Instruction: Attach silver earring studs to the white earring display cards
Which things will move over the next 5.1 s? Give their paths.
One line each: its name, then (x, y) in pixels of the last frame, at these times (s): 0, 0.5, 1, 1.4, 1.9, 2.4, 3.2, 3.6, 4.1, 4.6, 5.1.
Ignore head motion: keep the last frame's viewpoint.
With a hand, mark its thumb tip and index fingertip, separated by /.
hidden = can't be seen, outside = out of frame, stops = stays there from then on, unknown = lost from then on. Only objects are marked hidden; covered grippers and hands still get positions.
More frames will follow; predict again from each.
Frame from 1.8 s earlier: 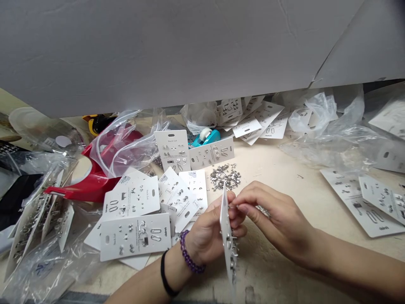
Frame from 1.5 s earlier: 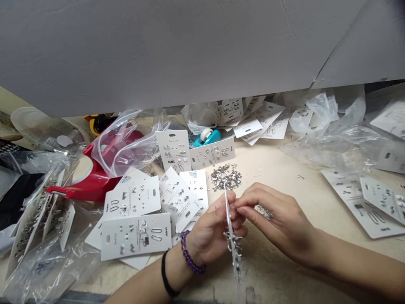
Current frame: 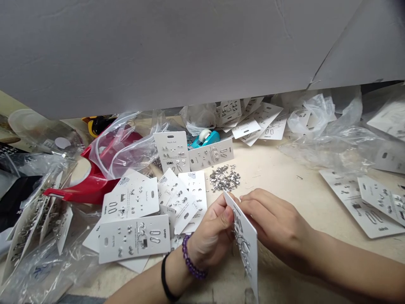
white earring display card: (243, 242) (234, 245) (212, 235) (225, 233) (228, 234) (229, 235) (234, 241) (228, 240) (236, 249) (242, 253) (239, 252)
left hand: (238, 211)/(236, 210) (229, 206)/(229, 206) (225, 197)/(231, 188) (225, 199)/(224, 194) (226, 203)/(222, 195) (226, 203)/(223, 196) (226, 204)/(226, 202) (224, 204)/(225, 203) (234, 215)/(234, 214) (237, 222)/(238, 219) (239, 227)/(235, 224)
right hand: (242, 215)/(236, 219) (242, 215)/(235, 218) (312, 183)/(300, 172) (332, 152)/(328, 157) (317, 155)/(321, 157) (325, 145)/(333, 159) (310, 199)/(306, 197) (252, 195)/(252, 200) (248, 225)/(247, 224) (247, 235)/(244, 231) (247, 240)/(244, 234)

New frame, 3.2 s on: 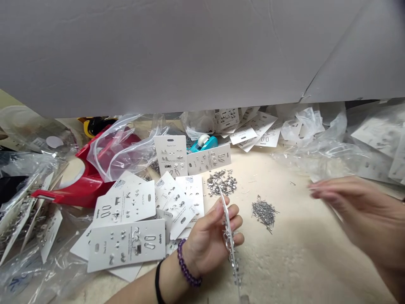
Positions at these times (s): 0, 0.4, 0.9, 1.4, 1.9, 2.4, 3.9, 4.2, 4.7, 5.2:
white earring display card: (231, 245) (226, 244) (233, 252) (239, 257) (237, 256) (247, 259) (235, 257) stops
left hand: (224, 208)/(224, 206) (222, 208)/(223, 207) (232, 219)/(231, 218) (235, 226)/(235, 223) (237, 231)/(232, 228) (239, 231)/(235, 228) (233, 217)/(236, 226) (231, 225)/(234, 224) (233, 224)/(233, 221) (232, 220)/(233, 221)
right hand: (302, 203)/(299, 202) (248, 199)/(249, 205) (245, 229)/(244, 228) (244, 238)/(241, 235) (245, 244)/(242, 237) (244, 238)/(240, 235) (264, 205)/(264, 228) (260, 211)/(256, 222) (243, 231)/(244, 237) (242, 232)/(245, 239)

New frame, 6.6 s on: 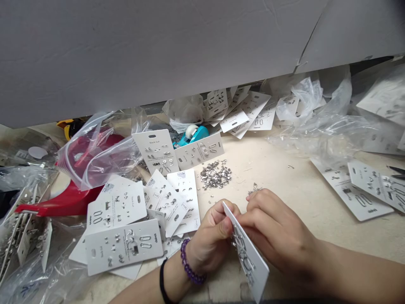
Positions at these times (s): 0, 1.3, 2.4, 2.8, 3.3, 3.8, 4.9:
white earring display card: (247, 252) (252, 229) (218, 232) (222, 235) (223, 237) (225, 236) (231, 231)
left hand: (237, 225)/(230, 221) (232, 202)/(246, 209) (231, 211)/(230, 209) (231, 214)/(231, 213) (229, 214)/(230, 217) (229, 220)/(231, 218) (236, 220)/(229, 217)
right hand: (244, 224)/(237, 230) (247, 199)/(246, 202) (237, 218)/(238, 222) (235, 222)/(236, 225) (236, 219)/(237, 223) (236, 221)/(235, 225) (238, 219)/(235, 222)

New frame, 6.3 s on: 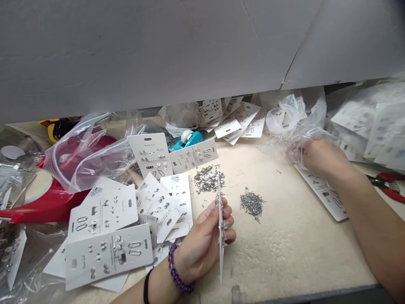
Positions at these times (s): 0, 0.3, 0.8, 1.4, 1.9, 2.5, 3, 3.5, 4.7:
white earring display card: (221, 225) (220, 224) (214, 224) (227, 201) (224, 206) (222, 213) (220, 221) (222, 220) (224, 223)
left hand: (225, 207)/(225, 205) (223, 206)/(224, 204) (221, 206)/(222, 203) (223, 205)/(228, 194) (220, 202)/(227, 204) (218, 208)/(225, 212) (221, 212)/(227, 214) (220, 206)/(226, 216) (223, 209)/(228, 208)
right hand: (292, 151)/(294, 153) (293, 147)/(295, 147) (304, 149)/(298, 151) (263, 185)/(255, 186) (246, 204)/(239, 204) (241, 217)/(237, 208) (237, 221)/(232, 216) (234, 220)/(227, 211) (234, 220)/(232, 203)

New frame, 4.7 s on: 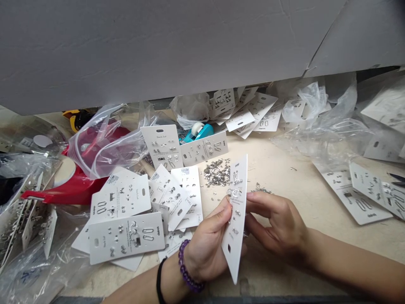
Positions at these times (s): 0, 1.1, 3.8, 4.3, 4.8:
white earring display card: (235, 217) (232, 209) (281, 160) (315, 163) (374, 168)
left hand: (234, 203)/(240, 202) (231, 200)/(234, 212) (265, 243)/(269, 245) stops
right hand: (245, 215)/(246, 197) (242, 207)/(239, 212) (298, 173)/(306, 170) unknown

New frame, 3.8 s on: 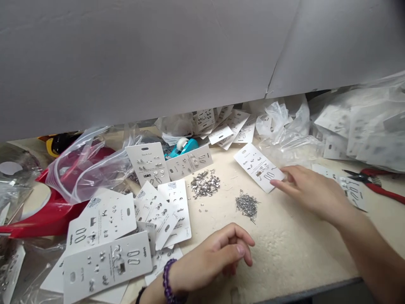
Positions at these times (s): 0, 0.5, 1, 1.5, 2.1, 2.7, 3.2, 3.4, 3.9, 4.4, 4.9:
white earring display card: (259, 167) (284, 168) (323, 168) stops
white earring display card: (220, 134) (220, 134) (220, 134) (218, 132) (245, 105) (276, 131) (254, 246) (253, 245) (251, 238) (238, 213) (261, 242)
white earring display card: hidden hidden hidden hidden (210, 151) (210, 151) (209, 150) (210, 146) (233, 135) (220, 140) (220, 140)
left hand: (247, 245)/(252, 248) (247, 243)/(252, 249) (247, 245)/(252, 248) (246, 249)/(252, 250) (246, 245)/(251, 247) (218, 210)/(234, 211) (244, 250)/(251, 230) (246, 253)/(256, 233) (241, 241)/(245, 222) (223, 217)/(233, 199) (247, 269)/(260, 229)

